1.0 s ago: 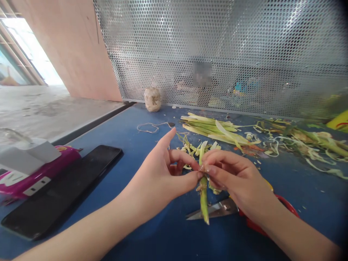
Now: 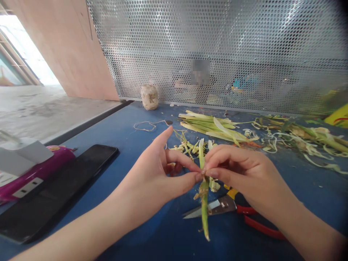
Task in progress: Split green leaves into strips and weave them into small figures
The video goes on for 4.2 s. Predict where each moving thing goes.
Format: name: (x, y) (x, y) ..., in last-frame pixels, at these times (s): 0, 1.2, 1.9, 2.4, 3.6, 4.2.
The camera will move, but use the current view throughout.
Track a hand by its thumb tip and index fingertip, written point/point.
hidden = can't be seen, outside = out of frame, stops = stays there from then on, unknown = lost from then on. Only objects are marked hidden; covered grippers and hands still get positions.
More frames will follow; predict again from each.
left hand: (205, 175)/(174, 128) (204, 182)/(174, 132) (202, 184)/(174, 132) (205, 180)/(174, 128) (194, 181)/(189, 116) (203, 180)/(188, 132)
right hand: (204, 172)/(206, 177) (209, 182)/(208, 178) (216, 185)/(210, 193) (216, 178)/(209, 180) (214, 179)/(199, 173) (204, 177)/(204, 185)

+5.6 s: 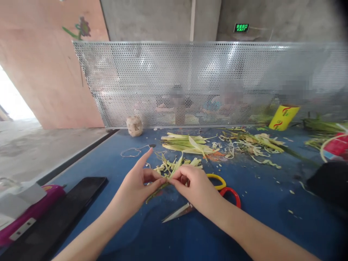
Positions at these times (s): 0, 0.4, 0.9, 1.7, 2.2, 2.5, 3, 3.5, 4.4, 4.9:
green stalk with pale leaves: (165, 183) (168, 182) (168, 184) (167, 176) (169, 178) (170, 179) (171, 186) (175, 191) (175, 189) (176, 194)
left hand: (169, 177)/(153, 150) (170, 176)/(146, 147) (170, 178)/(160, 162) (171, 174)/(163, 160) (170, 173)/(165, 157) (171, 175)/(168, 158) (169, 181)/(164, 156) (169, 193)/(174, 158) (169, 191)/(172, 159) (177, 194)/(176, 157)
right hand: (173, 180)/(175, 186) (174, 185)/(176, 191) (178, 192)/(185, 196) (169, 182)/(165, 176) (169, 178)/(167, 177) (171, 177)/(172, 177) (170, 186)/(175, 187) (176, 193)/(180, 193) (175, 187)/(179, 189) (180, 193)/(180, 195)

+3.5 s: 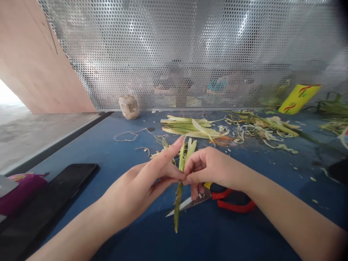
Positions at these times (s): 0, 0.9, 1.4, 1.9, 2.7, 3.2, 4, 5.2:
green stalk with pale leaves: (181, 182) (181, 179) (182, 186) (180, 182) (177, 175) (176, 172) (175, 175) (177, 170)
left hand: (173, 184)/(180, 141) (173, 182)/(178, 142) (183, 185)/(185, 138) (179, 182)/(165, 128) (183, 170)/(162, 129) (178, 159)/(167, 134) (177, 173)/(182, 132) (178, 173)/(166, 136)
right hand: (182, 183)/(186, 183) (180, 177)/(185, 179) (186, 184)/(187, 186) (184, 180)/(183, 181) (179, 180)/(184, 180) (183, 172)/(182, 173) (180, 176)/(181, 175) (181, 167)/(179, 167)

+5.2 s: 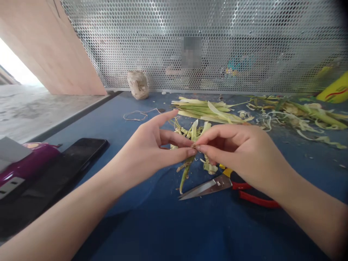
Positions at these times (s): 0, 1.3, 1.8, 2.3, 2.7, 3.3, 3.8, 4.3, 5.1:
left hand: (195, 154)/(180, 112) (191, 148)/(194, 142) (191, 149)/(186, 126) (190, 157)/(159, 114) (192, 158)/(159, 110) (192, 150)/(165, 97) (194, 151)/(185, 85) (190, 155)/(180, 82) (183, 157)/(198, 108)
right hand: (198, 148)/(195, 148) (205, 157)/(190, 153) (205, 153)/(193, 157) (199, 155)/(190, 155) (204, 156)/(198, 158) (205, 153)/(204, 157) (203, 152)/(200, 155) (198, 152)/(200, 157) (201, 156)/(200, 161)

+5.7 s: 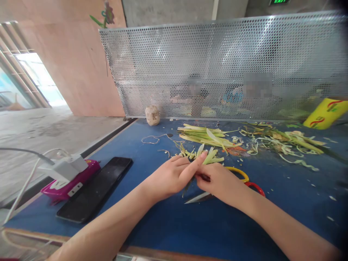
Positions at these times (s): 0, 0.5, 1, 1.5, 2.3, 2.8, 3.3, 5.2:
green stalk with pale leaves: (195, 174) (196, 174) (197, 166) (202, 165) (207, 148) (197, 152) (201, 158) (191, 162)
left hand: (190, 173)/(206, 154) (192, 176)/(208, 158) (186, 166)/(199, 144) (192, 174)/(200, 150) (189, 155)/(186, 141) (186, 148)/(182, 133) (196, 162)/(184, 126) (182, 140)/(178, 140)
right hand: (200, 179)/(198, 185) (199, 185)/(201, 189) (196, 162)/(201, 184) (201, 158)/(209, 168) (209, 147)/(200, 146) (200, 154)/(190, 154) (202, 151)/(193, 149) (199, 156)/(198, 155)

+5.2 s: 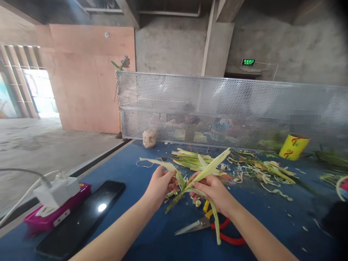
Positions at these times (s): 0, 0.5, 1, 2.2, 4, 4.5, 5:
green stalk with pale leaves: (185, 188) (189, 189) (189, 189) (189, 192) (188, 197) (191, 201) (191, 208)
left hand: (178, 167)/(174, 165) (189, 180)/(176, 166) (189, 180)/(180, 170) (189, 177)/(178, 163) (192, 183)/(187, 184) (193, 180)/(191, 191) (183, 173)/(176, 166)
right hand: (192, 183)/(191, 181) (193, 179)/(196, 175) (197, 180)/(200, 185) (192, 186)/(196, 187) (190, 186)/(188, 186) (192, 183)/(193, 185) (191, 185)/(193, 189)

